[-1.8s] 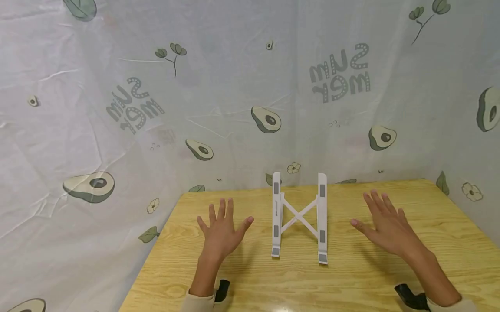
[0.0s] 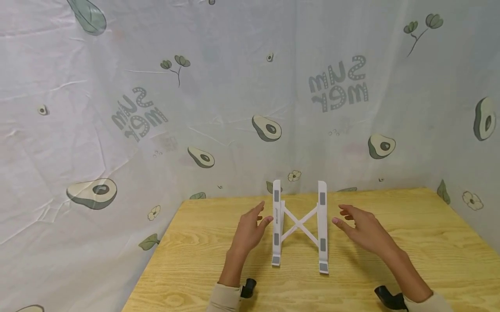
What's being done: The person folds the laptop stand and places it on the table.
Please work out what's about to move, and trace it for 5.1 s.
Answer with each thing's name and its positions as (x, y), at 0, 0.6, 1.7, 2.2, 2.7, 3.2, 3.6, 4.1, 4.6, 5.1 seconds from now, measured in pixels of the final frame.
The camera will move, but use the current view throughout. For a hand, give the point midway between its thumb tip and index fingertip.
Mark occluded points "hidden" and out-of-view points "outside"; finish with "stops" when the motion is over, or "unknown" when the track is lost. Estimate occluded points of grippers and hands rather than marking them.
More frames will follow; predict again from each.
left hand: (263, 209) (268, 208) (270, 212) (271, 212) (274, 212) (274, 212) (278, 213) (281, 214) (283, 214) (286, 215)
right hand: (328, 212) (322, 214) (319, 218) (318, 218) (317, 217) (316, 217) (315, 218) (314, 219) stops

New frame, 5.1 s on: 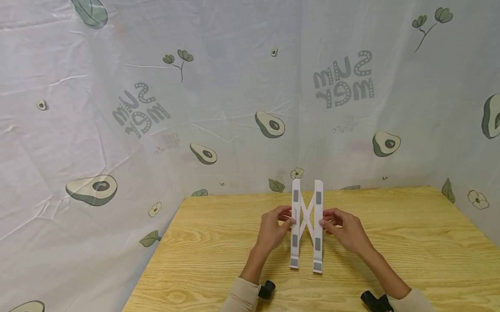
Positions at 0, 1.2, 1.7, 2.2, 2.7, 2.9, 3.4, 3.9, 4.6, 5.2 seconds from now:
left hand: (288, 213) (297, 215) (297, 215) (296, 220) (295, 234) (295, 238) (295, 254) (296, 262) (295, 264) (291, 257)
right hand: (314, 218) (309, 219) (309, 220) (310, 219) (313, 213) (313, 210) (312, 205) stops

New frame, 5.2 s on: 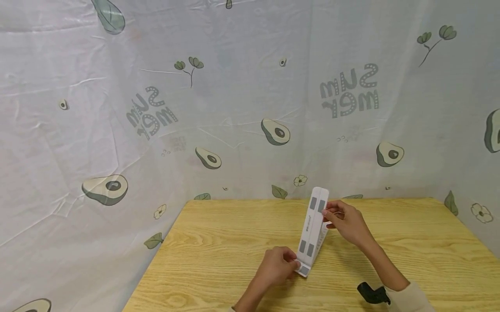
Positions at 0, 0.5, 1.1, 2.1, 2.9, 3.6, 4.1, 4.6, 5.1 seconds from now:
left hand: (293, 263) (291, 258) (287, 250) (283, 235) (285, 239) (296, 253) (295, 251) (294, 249) (292, 245)
right hand: (316, 209) (320, 211) (323, 217) (322, 219) (330, 220) (343, 222) (338, 226) (338, 225) (341, 232)

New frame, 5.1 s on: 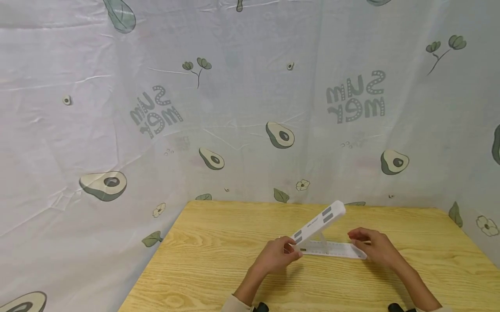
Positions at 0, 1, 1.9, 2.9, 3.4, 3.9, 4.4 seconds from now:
white folding laptop stand: (320, 235) (320, 236) (322, 240) (320, 243) (320, 244) stops
left hand: (293, 249) (290, 244) (293, 241) (294, 238) (295, 236) (297, 234) (299, 232)
right hand: (343, 238) (344, 255) (344, 266) (338, 276) (334, 282) (327, 289) (318, 293)

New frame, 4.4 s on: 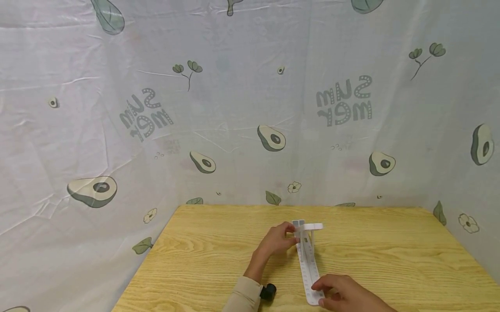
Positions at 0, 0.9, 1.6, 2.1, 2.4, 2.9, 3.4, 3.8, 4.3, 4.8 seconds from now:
left hand: (291, 234) (291, 232) (291, 230) (295, 230) (296, 231) (296, 228) stops
right hand: (310, 294) (311, 269) (308, 237) (303, 231) (303, 231) (302, 229) (303, 227) stops

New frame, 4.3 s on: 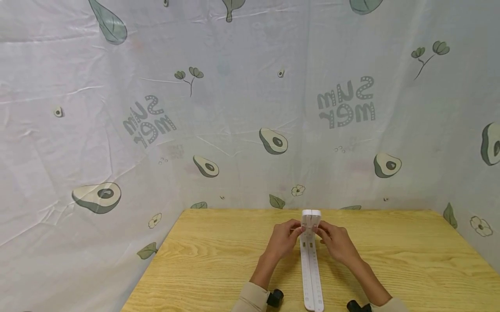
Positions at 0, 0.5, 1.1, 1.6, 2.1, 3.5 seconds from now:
white folding laptop stand: (309, 247) (310, 249) (311, 252) (312, 255) (312, 259) (309, 267)
left hand: (299, 226) (298, 229) (298, 236) (299, 241) (299, 245) (297, 258)
right hand: (308, 228) (308, 228) (309, 237) (310, 243) (309, 245) (306, 262)

